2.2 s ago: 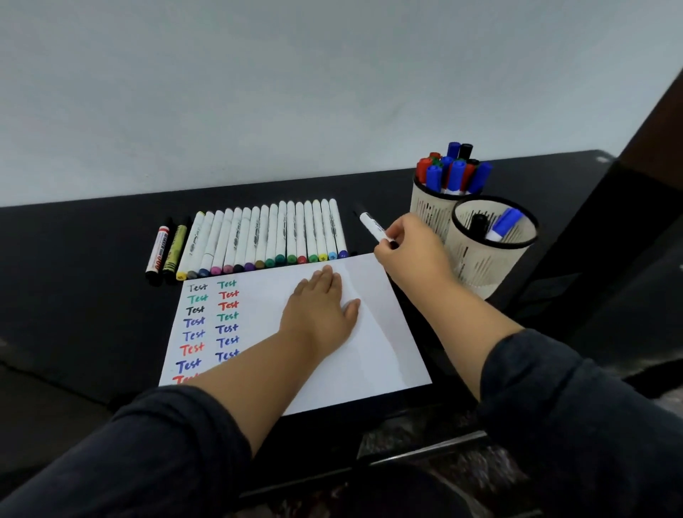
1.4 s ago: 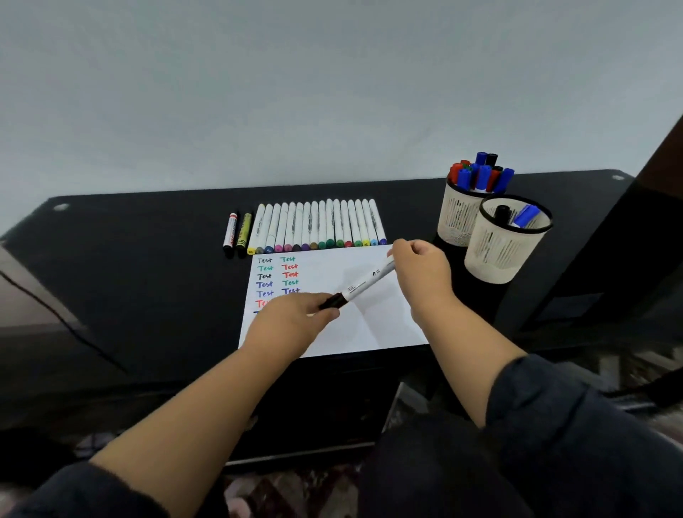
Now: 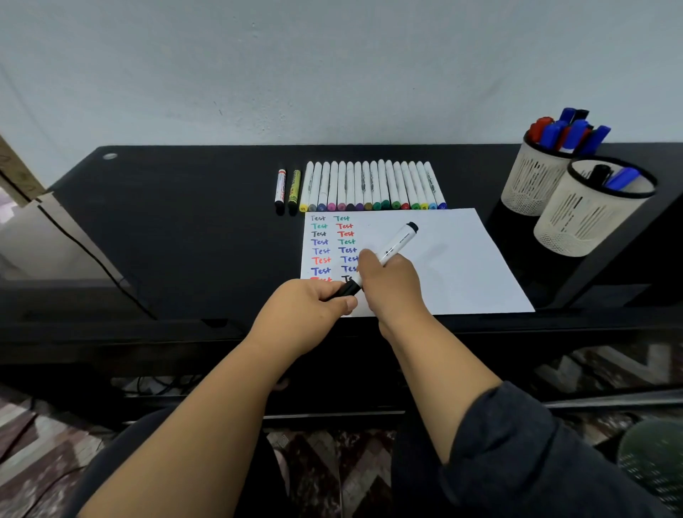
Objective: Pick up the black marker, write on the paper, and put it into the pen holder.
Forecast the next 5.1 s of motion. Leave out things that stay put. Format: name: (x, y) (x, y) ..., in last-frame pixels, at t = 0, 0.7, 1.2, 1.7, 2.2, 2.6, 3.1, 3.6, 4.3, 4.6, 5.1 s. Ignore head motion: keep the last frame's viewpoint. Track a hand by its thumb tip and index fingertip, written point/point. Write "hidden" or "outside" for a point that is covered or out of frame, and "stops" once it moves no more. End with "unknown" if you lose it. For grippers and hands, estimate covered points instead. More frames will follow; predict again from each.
white marker with black cap: (381, 260) (371, 257) (367, 257) (354, 252) (354, 254) (408, 237) (393, 240) (385, 257) (391, 258) stops
left hand: (353, 295)/(360, 288) (345, 295)/(348, 315) (343, 289)/(350, 295) (334, 294)/(342, 306) (338, 292)/(341, 296) (325, 294)/(326, 280) (319, 277)/(315, 264) (312, 266)/(306, 252) stops
right hand: (365, 250)/(357, 266) (355, 254)/(353, 263) (355, 252)/(351, 264) (338, 251)/(329, 258) (336, 253)/(327, 258) (386, 234)/(382, 247) (362, 229)/(367, 251) (362, 256)/(383, 264) (367, 258)/(388, 264) (368, 259)/(387, 264) (374, 259)/(392, 262)

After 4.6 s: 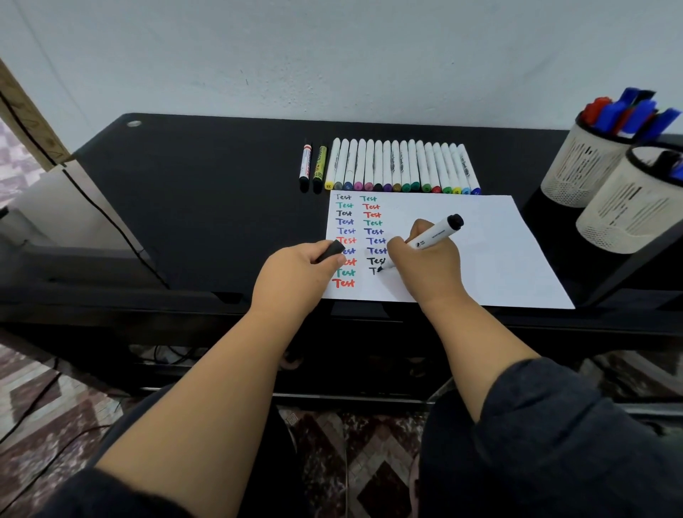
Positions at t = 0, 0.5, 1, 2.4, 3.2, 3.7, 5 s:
white marker with black cap: (420, 241) (425, 241) (430, 239) (412, 236) (420, 229) (448, 201) outside
left hand: (342, 248)/(333, 232) (340, 248)/(334, 234) (345, 253)/(339, 236) (376, 259)/(382, 239) (375, 248)/(380, 237) (409, 210)/(408, 196) (515, 235)/(492, 207)
right hand: (397, 241)/(419, 247) (404, 241)/(425, 246) (409, 242)/(429, 244) (395, 229)/(414, 236) (414, 200)/(408, 224) (446, 207)/(442, 182) (666, 159)/(678, 179)

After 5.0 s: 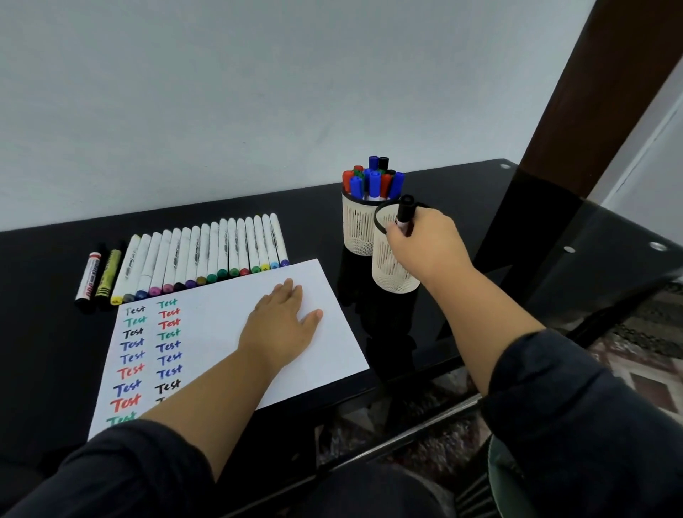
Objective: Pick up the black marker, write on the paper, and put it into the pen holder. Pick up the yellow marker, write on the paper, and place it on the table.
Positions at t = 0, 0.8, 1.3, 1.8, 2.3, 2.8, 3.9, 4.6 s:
white marker with black cap: (403, 226) (414, 230) (421, 233) hidden hidden hidden hidden hidden
yellow marker with black cap: (109, 274) (109, 274) (109, 274) (109, 274) (109, 274) (99, 290) (95, 301) (157, 358)
left hand: (316, 304)/(297, 277) (317, 307)/(297, 279) (233, 324)/(219, 295) (40, 368)/(10, 337) (19, 372)/outside (16, 372)/outside (37, 379)/(8, 334) (98, 422)/(106, 390)
right hand: (394, 221)/(403, 238) (383, 216)/(390, 202) (270, 233)/(285, 234) (119, 299)/(125, 292) (83, 296)/(88, 275) (78, 310)/(81, 298) (83, 290)/(88, 283) (127, 339)/(119, 368)

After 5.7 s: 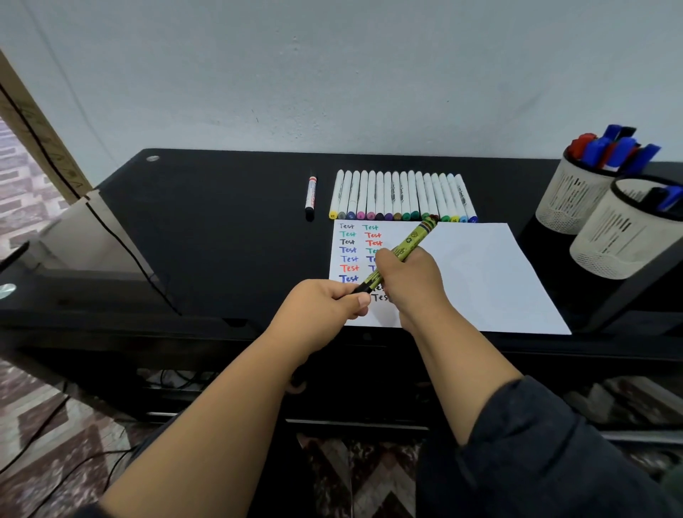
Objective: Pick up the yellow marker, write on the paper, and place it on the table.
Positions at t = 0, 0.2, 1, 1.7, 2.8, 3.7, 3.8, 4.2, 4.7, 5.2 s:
yellow marker with black cap: (395, 256) (444, 241) (433, 269) (427, 276) (434, 267) (426, 271) (425, 271) (442, 269) (435, 274) (438, 274)
left hand: (365, 291)/(367, 289) (344, 300)/(348, 294) (340, 281)/(336, 269) (343, 279)/(337, 266) stops
right hand: (379, 254)/(379, 264) (425, 239)/(433, 247) (395, 261)/(418, 280) (391, 270)/(413, 284) (390, 260)/(414, 278) (391, 276)/(411, 280) (391, 275)/(412, 282) (398, 264)/(408, 267) (398, 274)/(420, 281) (402, 274)/(424, 281)

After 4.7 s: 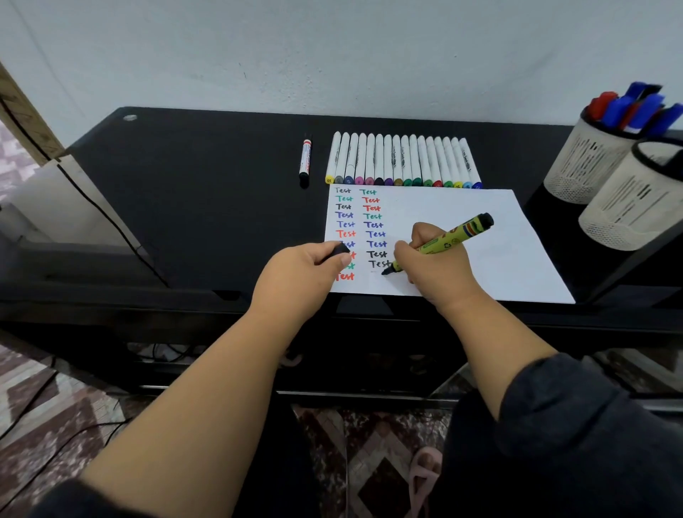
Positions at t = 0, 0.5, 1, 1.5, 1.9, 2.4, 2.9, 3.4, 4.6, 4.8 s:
yellow marker with black cap: (440, 244) (442, 243) (447, 242) (469, 230) (442, 238) (414, 240) (414, 239) (414, 242) (530, 228) (545, 239)
left hand: (344, 248)/(343, 235) (343, 248)/(340, 235) (344, 251)/(341, 237) (339, 257)/(337, 238) (370, 281)/(370, 258) (374, 265)/(372, 241) (377, 262)/(377, 240) (377, 259)/(378, 239) (471, 219)/(447, 189) (471, 231)/(447, 198)
right hand: (400, 244)/(425, 250) (405, 244)/(429, 250) (414, 244)/(436, 248) (427, 222)/(454, 236) (395, 229)/(430, 248) (372, 231)/(405, 245) (397, 218)/(419, 236) (394, 225)/(416, 241) (556, 223)/(552, 219) (572, 235)/(572, 207)

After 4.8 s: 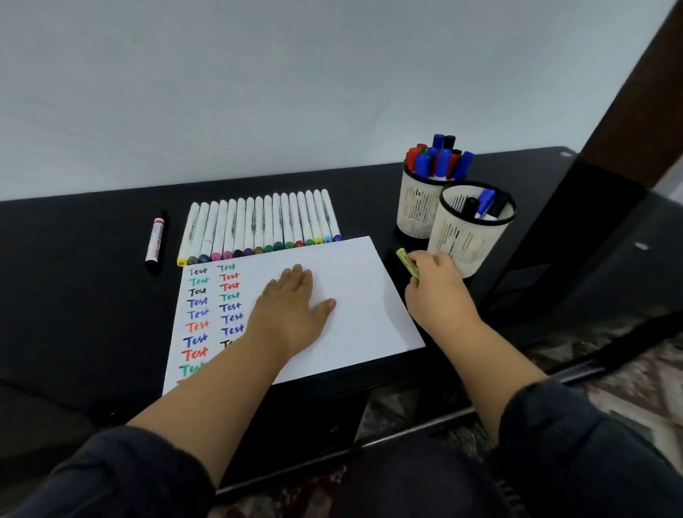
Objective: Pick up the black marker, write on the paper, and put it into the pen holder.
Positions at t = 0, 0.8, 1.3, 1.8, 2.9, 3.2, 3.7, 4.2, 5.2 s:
yellow marker with black cap: (414, 270) (411, 276) (421, 273) (432, 271) stops
black-capped marker with red and white label: (155, 240) (155, 240) (155, 240) (155, 240) (150, 249) (154, 274) (223, 310) (244, 325) (241, 329)
left hand: (329, 293)/(305, 261) (329, 296)/(306, 265) (292, 291)/(275, 263) (133, 313)/(112, 285) (112, 319)/(88, 292) (124, 319)/(94, 279) (167, 352)/(167, 328) (188, 371)/(189, 346) (201, 385)/(203, 372)
right hand: (416, 278)/(413, 250) (410, 279)/(411, 257) (371, 300)/(372, 285) (203, 255)/(202, 243) (145, 254)/(141, 251) (162, 262)/(157, 265) (205, 293)/(202, 310) (210, 326)/(208, 331) (219, 330)/(216, 335)

